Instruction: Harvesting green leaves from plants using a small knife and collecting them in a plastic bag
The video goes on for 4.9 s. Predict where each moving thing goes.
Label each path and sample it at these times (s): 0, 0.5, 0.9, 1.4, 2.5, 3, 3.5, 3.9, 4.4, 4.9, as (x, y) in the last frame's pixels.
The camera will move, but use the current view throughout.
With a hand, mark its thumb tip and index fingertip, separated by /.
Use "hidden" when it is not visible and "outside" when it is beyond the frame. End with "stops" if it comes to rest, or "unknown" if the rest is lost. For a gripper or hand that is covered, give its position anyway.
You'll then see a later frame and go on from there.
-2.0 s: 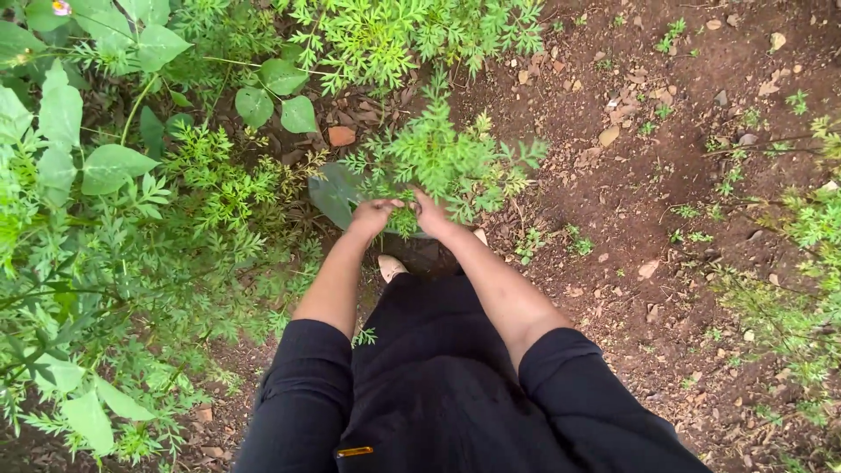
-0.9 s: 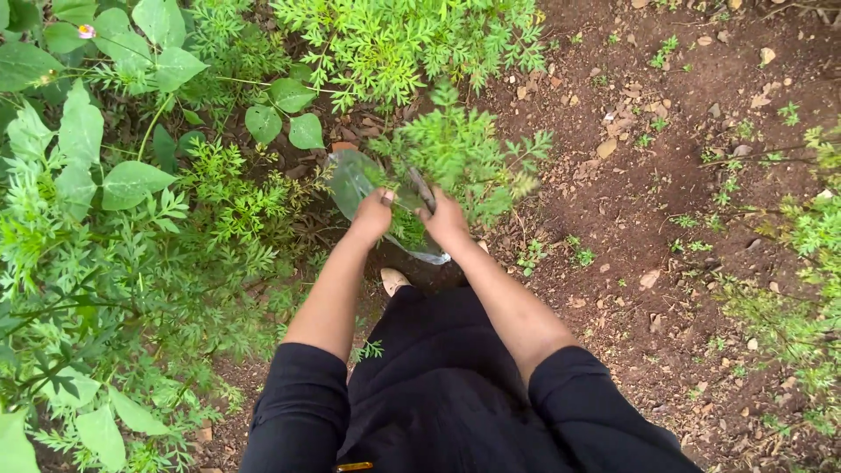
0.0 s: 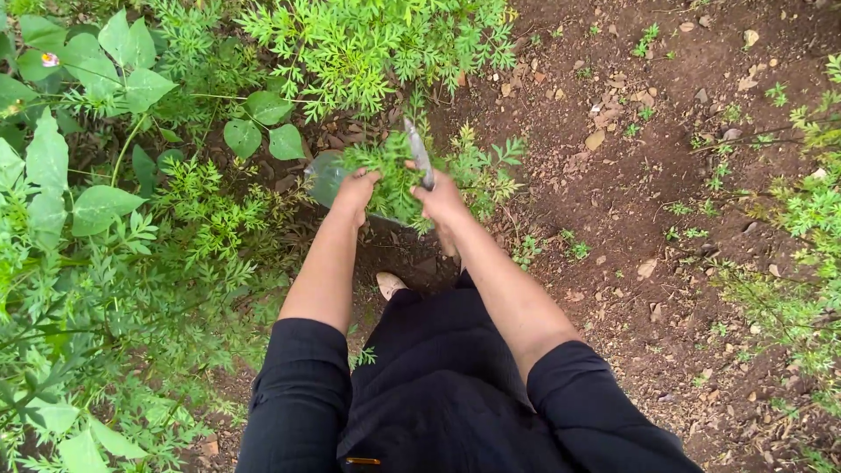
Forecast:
small knife with wooden handle: (426, 171) (397, 224) (427, 195) (396, 195) (410, 189) (404, 202) (434, 205) (435, 197) (429, 196) (364, 156)
clear plastic bag: (355, 188) (345, 207) (340, 203) (342, 209) (346, 226) (358, 249) (400, 280) (424, 304) (389, 316) (338, 247)
bunch of feathery green leaves: (388, 194) (378, 215) (387, 219) (388, 226) (386, 236) (398, 260) (443, 287) (459, 287) (407, 231) (366, 182)
left hand: (382, 175)/(368, 175) (369, 190)/(366, 194) (380, 198)/(370, 199) (387, 204)/(380, 204) (376, 215)/(374, 216) (390, 240)/(383, 234) (430, 249)/(420, 239) (436, 267)/(420, 252) (398, 264)/(365, 234) (281, 211)/(303, 179)
right hand: (411, 189)/(417, 170) (400, 238)/(395, 206) (420, 202)/(414, 190) (412, 218)/(398, 192) (404, 203)/(410, 184) (387, 218)/(385, 208) (418, 231)/(424, 225) (429, 233)/(427, 222) (399, 228)/(406, 212) (380, 174)/(381, 169)

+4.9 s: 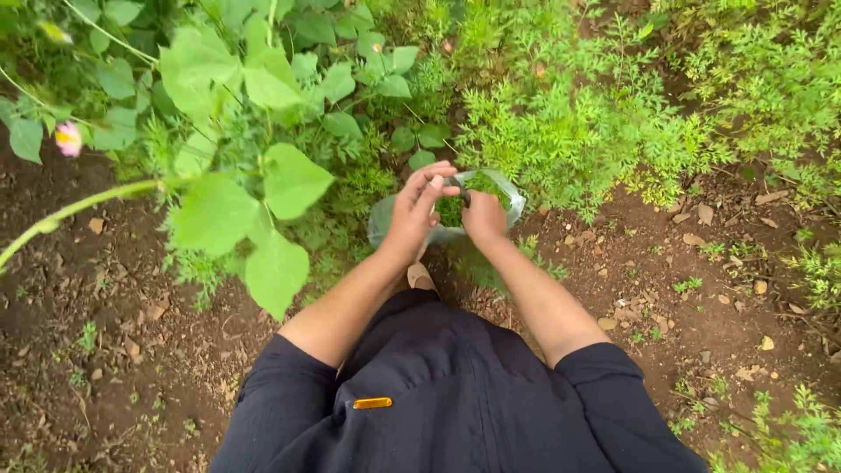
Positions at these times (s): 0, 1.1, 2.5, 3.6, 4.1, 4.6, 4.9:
small knife with wooden handle: (463, 193) (307, 94) (306, 117) (350, 178) (326, 178) (329, 181) (335, 186)
clear plastic bag: (444, 213) (400, 206) (397, 212) (388, 218) (375, 221) (380, 226) (379, 215)
left hand: (440, 178)/(455, 173) (362, 160)/(358, 145) (373, 195)/(361, 199) (333, 215)/(333, 215) (314, 195)/(325, 189) (299, 235)/(325, 201) (311, 218)/(334, 196)
right hand: (463, 210)/(465, 207) (312, 129)/(289, 79) (317, 149)/(301, 117) (352, 195)/(340, 185) (341, 191)/(324, 176) (333, 183)/(327, 185) (336, 200)/(334, 205)

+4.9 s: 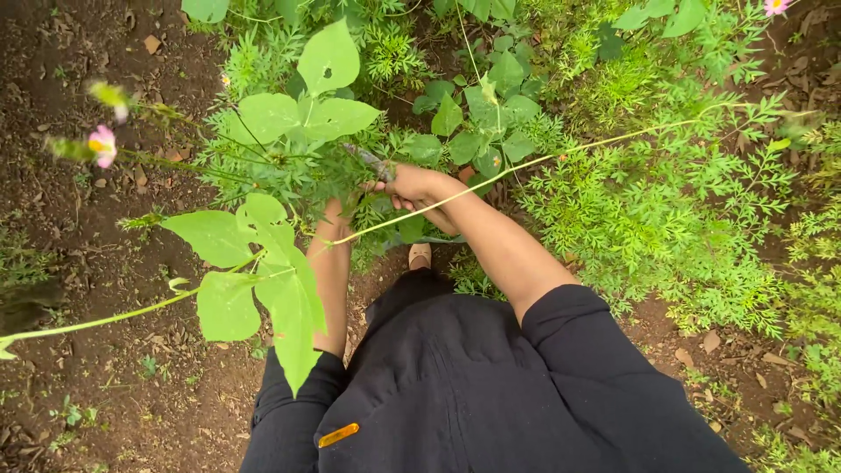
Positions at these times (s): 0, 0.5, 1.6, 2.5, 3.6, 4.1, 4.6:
small knife with wooden handle: (388, 173) hidden (558, 189) (503, 227) (611, 243) (565, 231) (545, 241)
clear plastic bag: (414, 230) (436, 230) (482, 249) (526, 278) (475, 222) (483, 197) (469, 190)
small sprig of green leaves: hidden (399, 194) (500, 230) (487, 236) hidden hidden hidden
left hand: (348, 204)/(382, 185) (394, 200)/(399, 198) (504, 209)/(504, 195) (505, 247)/(518, 233) (502, 205)/(514, 202) (544, 196)/(528, 201) (542, 211)/(523, 207)
right hand: (381, 189)/(378, 189) (381, 161)/(384, 184) (528, 205)/(530, 195) (504, 245)/(505, 255) (586, 248)/(593, 241) (549, 234)/(547, 235) (537, 247)/(535, 246)

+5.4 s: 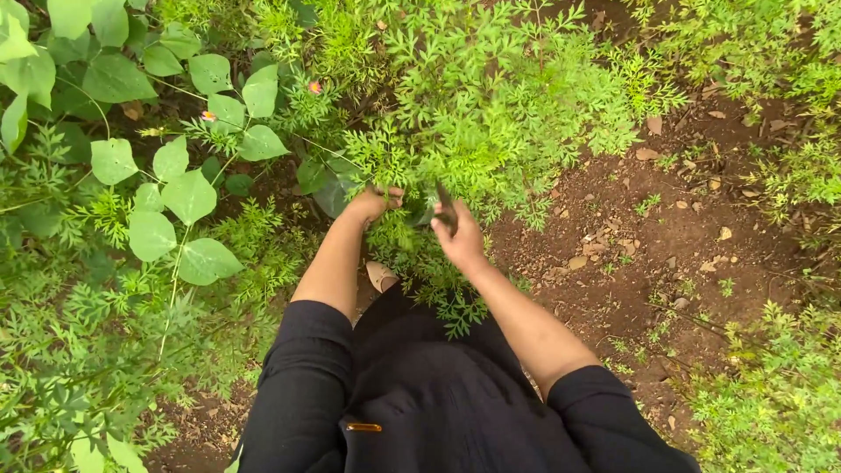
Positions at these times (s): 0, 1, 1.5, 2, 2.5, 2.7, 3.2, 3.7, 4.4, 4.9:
small knife with wooden handle: (447, 210) (404, 186) (450, 171) (424, 179) (433, 176) (402, 173) (396, 174) (426, 177) (498, 146) (455, 217)
clear plastic bag: (344, 197) (339, 198) (336, 205) (320, 193) (336, 219) (334, 213) (330, 191) (343, 202) (368, 199) (367, 206)
handful of feathery green shoots: (392, 230) (390, 230) (382, 217) (380, 190) (393, 203) (389, 212) (389, 218) (391, 219) (409, 211) (421, 221)
left hand: (404, 203)/(399, 194) (398, 203)/(401, 199) (378, 186)/(372, 191) (367, 173)/(362, 164) (392, 183)/(383, 182) (396, 188)/(392, 184) (395, 190)/(389, 189) (388, 178)/(393, 189) (421, 178)/(406, 181) (432, 181)/(424, 183)
right hand: (430, 223)/(433, 210) (412, 205)/(419, 189) (438, 175)/(436, 175) (415, 158)/(422, 159) (423, 183)/(425, 179) (407, 184)/(405, 173) (408, 179)/(410, 184) (425, 192)/(426, 178) (481, 164)/(482, 147) (461, 221)/(453, 206)

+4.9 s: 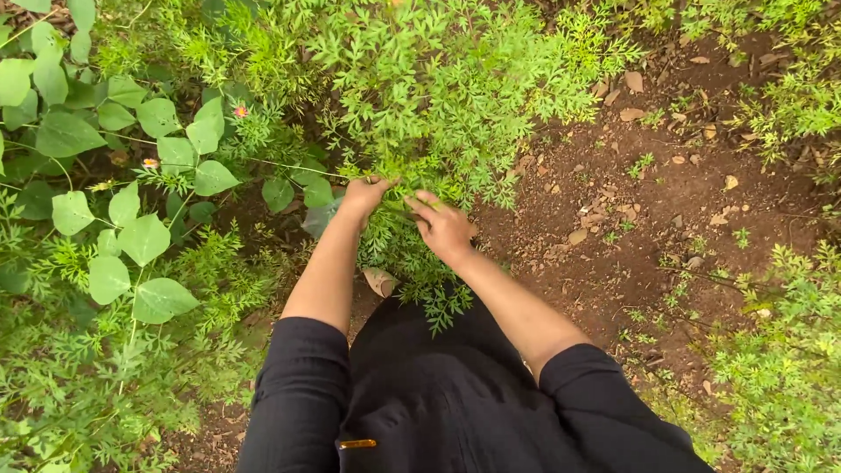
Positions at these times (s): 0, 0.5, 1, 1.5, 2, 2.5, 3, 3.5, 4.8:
small knife with wooden handle: (413, 214) (410, 246) (413, 246) (417, 184) (390, 184) (379, 177) (409, 157) (415, 161) (423, 178)
clear plastic bag: (331, 217) (340, 222) (351, 231) (330, 213) (322, 211) (323, 211) (323, 211) (304, 217) (336, 207)
handful of feathery green shoots: (388, 223) (392, 227) (392, 242) (386, 240) (381, 234) (384, 233) (371, 223) (367, 225) (395, 228)
left hand: (390, 182)/(386, 185) (390, 195)/(388, 203) (413, 209)/(403, 213) (389, 215)/(385, 210) (383, 204)/(374, 202) (387, 204)/(379, 200) (357, 205)/(359, 203) (338, 196)/(332, 198) (395, 188)/(384, 189)
right hand: (420, 217)/(408, 203) (419, 249)/(411, 240) (415, 254)/(408, 252) (416, 195)/(413, 181) (392, 197)/(385, 181) (396, 199)/(388, 181) (401, 174)/(403, 162) (411, 178)/(413, 155) (404, 189)/(408, 178)

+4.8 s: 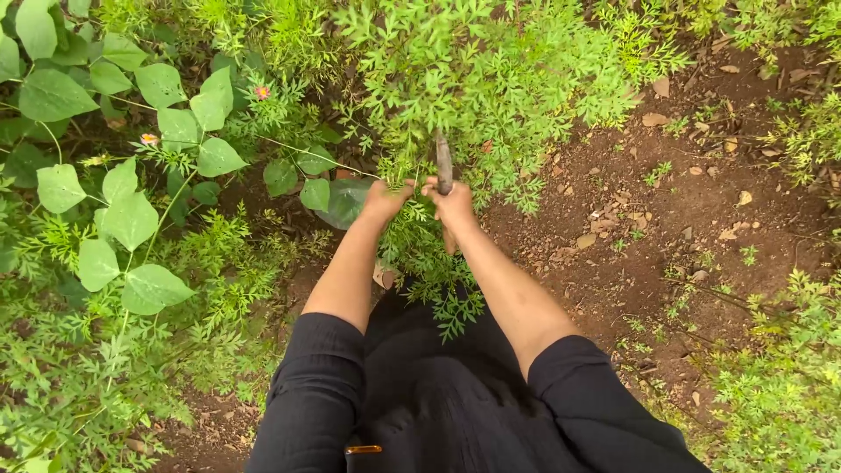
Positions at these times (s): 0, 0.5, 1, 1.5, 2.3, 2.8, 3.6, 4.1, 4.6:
small knife with wooden handle: (444, 181) (426, 172) (409, 181) (409, 173) (410, 194) (412, 221) (394, 231) (378, 221) (409, 191)
clear plastic bag: (350, 204) (344, 203) (332, 200) (341, 199) (334, 215) (329, 234) (330, 251) (318, 246) (327, 286)
handful of feathery green shoots: (409, 230) (400, 231) (396, 228) (393, 230) (384, 248) (392, 274) (391, 279) (379, 269) (373, 244)
left hand: (413, 188)/(400, 188) (405, 193)/(395, 194) (396, 196)/(388, 198) (398, 188)/(393, 188) (385, 219)/(381, 205) (399, 241)/(391, 225) (399, 247)/(385, 240) (380, 232)/(375, 228) (349, 242)/(351, 207)
right hand: (424, 192)/(428, 180) (425, 181)/(420, 167) (402, 194)/(409, 168) (401, 189)/(414, 165) (391, 201)/(393, 190) (386, 239)/(385, 215) (382, 254)/(380, 241) (371, 240)/(371, 233) (384, 214)/(391, 201)

